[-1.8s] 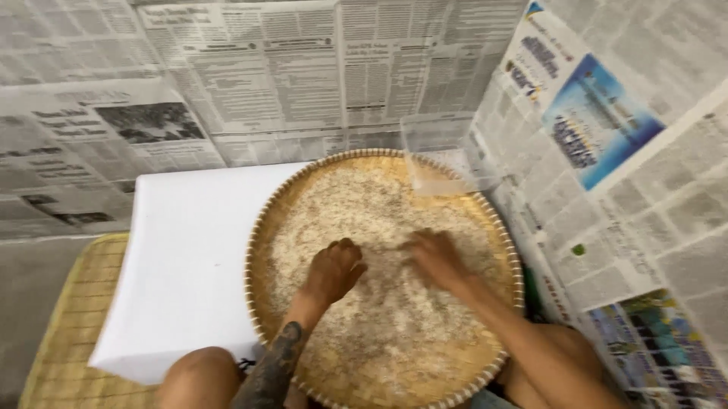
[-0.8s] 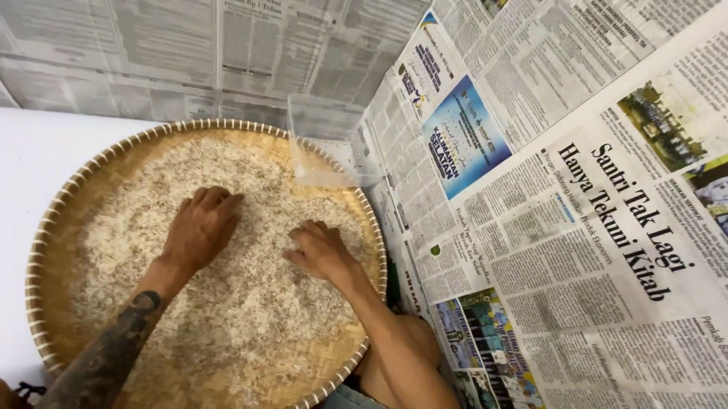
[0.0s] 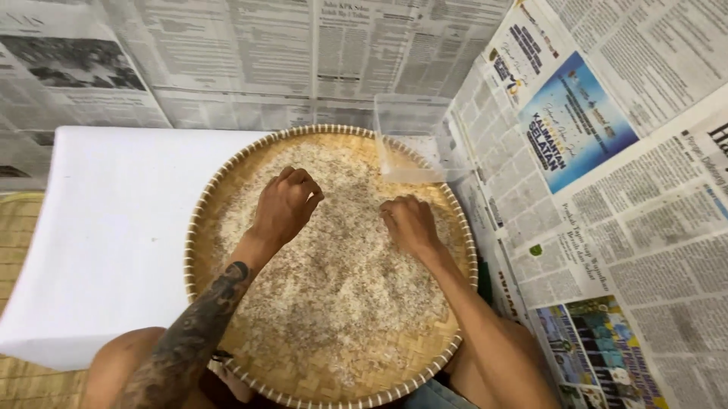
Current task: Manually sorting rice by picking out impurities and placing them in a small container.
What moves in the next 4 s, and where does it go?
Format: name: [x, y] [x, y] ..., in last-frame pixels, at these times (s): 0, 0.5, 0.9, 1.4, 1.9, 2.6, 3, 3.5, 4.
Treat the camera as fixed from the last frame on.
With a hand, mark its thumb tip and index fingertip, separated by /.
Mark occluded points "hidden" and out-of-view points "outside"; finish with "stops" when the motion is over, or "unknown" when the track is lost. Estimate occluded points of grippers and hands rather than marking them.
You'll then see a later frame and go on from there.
pile of rice grains: [332, 252] [339, 250] stops
left hand: [318, 196]/[315, 196] [310, 206]/[304, 206] [340, 205]/[343, 202] [331, 208]/[337, 198] [332, 212]/[341, 197] [316, 215]/[322, 198] [302, 213]/[303, 196] [344, 251]/[352, 235] [317, 246]/[318, 233]
right hand: [385, 219]/[382, 215] [378, 200]/[377, 199] [387, 204]/[376, 203] [397, 222]/[392, 221] [371, 242]/[369, 242] [385, 210]/[392, 197] [310, 270]/[300, 239] [406, 243]/[402, 237] [368, 241]/[366, 239]

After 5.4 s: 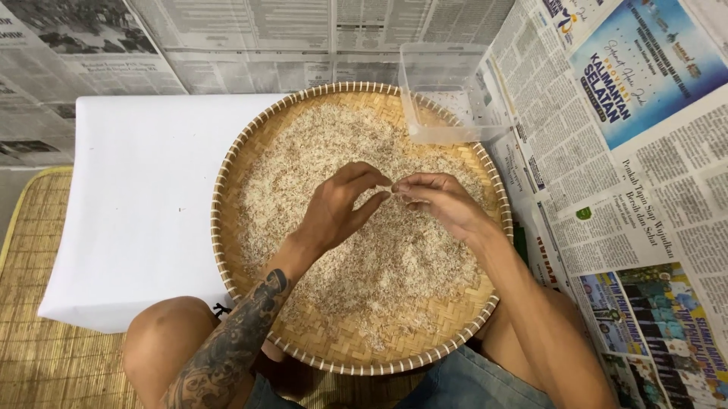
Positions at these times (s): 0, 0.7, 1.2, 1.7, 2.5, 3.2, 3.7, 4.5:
left hand: [383, 193]/[388, 185] [364, 198]/[368, 184] [338, 199]/[335, 186] [330, 192]/[331, 195] [334, 202]/[341, 189] [343, 190]/[329, 163] [338, 189]/[328, 171] [345, 192]/[334, 172]
right hand: [406, 188]/[396, 188] [425, 163]/[421, 159] [427, 171]/[424, 167] [421, 197]/[421, 198] [400, 201]/[401, 188] [626, 151]/[586, 128] unknown

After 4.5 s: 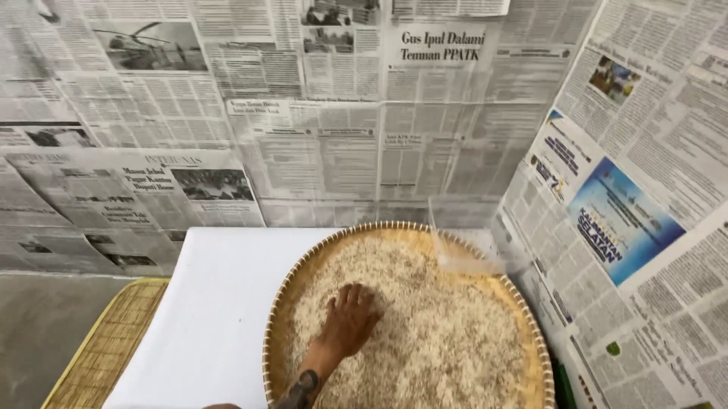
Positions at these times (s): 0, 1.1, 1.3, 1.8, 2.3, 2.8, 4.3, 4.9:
left hand: [380, 311]/[372, 293] [380, 319]/[373, 299] [392, 326]/[382, 299] [392, 325]/[383, 298] [404, 346]/[404, 323] [413, 363]/[418, 345] [382, 328]/[382, 318] [406, 312]/[411, 305]
right hand: [598, 220]/[583, 206] outside/[664, 368] [542, 352]/[536, 318] [404, 339]/[408, 306] [446, 348]/[446, 313] [447, 341]/[443, 329] [432, 321]/[430, 315] [426, 306]/[419, 307]

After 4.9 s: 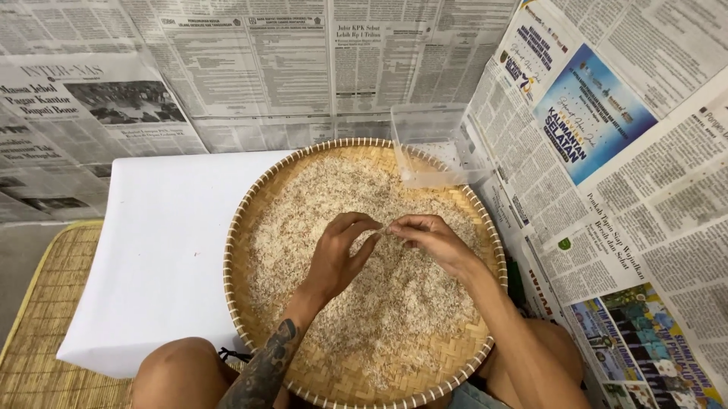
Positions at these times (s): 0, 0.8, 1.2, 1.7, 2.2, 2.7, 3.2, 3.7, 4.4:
left hand: [376, 237]/[381, 230] [357, 245]/[351, 224] [352, 241]/[321, 215] [343, 236]/[322, 215] [359, 229]/[343, 206] [396, 292]/[401, 266] [324, 243]/[314, 224] [341, 248]/[341, 248] [350, 245]/[346, 246]
right hand: [396, 229]/[388, 231] [402, 229]/[399, 223] [453, 146]/[458, 139] [356, 206]/[358, 186] [391, 272]/[378, 263] [404, 248]/[398, 239] [362, 262]/[354, 238] [415, 240]/[407, 234] [425, 243]/[423, 244]

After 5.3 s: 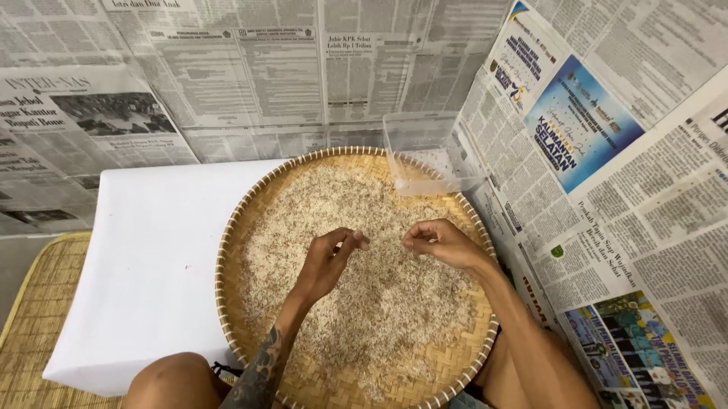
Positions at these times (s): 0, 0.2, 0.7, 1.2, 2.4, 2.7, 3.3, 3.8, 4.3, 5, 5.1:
left hand: [355, 233]/[366, 250] [356, 231]/[368, 249] [361, 233]/[372, 249] [359, 234]/[367, 256] [362, 233]/[373, 252] [369, 237]/[371, 231] [367, 234]/[368, 234] [368, 234]/[368, 237] [367, 237]/[368, 236] [353, 247]/[329, 223] [344, 245]/[312, 221]
right hand: [407, 244]/[405, 247] [402, 240]/[399, 245] [401, 235]/[392, 243] [389, 240]/[383, 241] [376, 237]/[372, 241] [382, 234]/[376, 240] [382, 231]/[376, 234] [378, 237]/[376, 235] [377, 236]/[375, 240] [452, 138]/[454, 137] [457, 142]/[465, 142]

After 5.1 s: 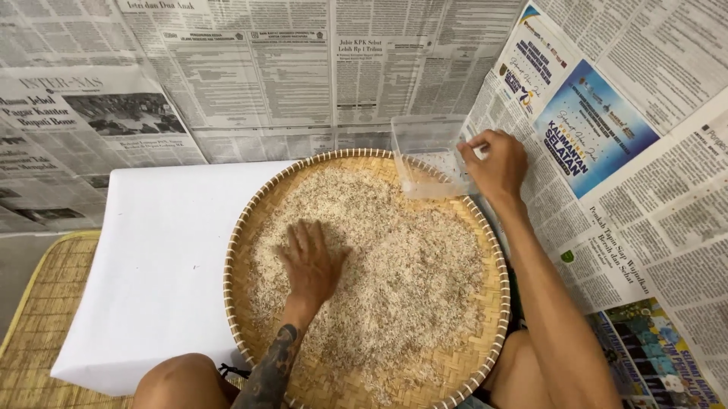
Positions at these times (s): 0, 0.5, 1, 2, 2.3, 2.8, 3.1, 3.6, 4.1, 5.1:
left hand: [348, 248]/[317, 224] [393, 282]/[401, 265] [301, 263]/[293, 252] [391, 306]/[397, 277] [313, 242]/[307, 216] [293, 237]/[284, 215] [296, 239]/[287, 217] [310, 248]/[305, 227] [372, 259]/[375, 250] [372, 236]/[371, 236]
right hand: [462, 148]/[470, 148] [410, 259]/[401, 249] [321, 304]/[308, 287] [409, 256]/[403, 235] [334, 303]/[332, 301] [336, 253]/[337, 247] [356, 284]/[357, 271] [361, 269]/[347, 250] [428, 251]/[426, 248] [407, 257]/[403, 251]

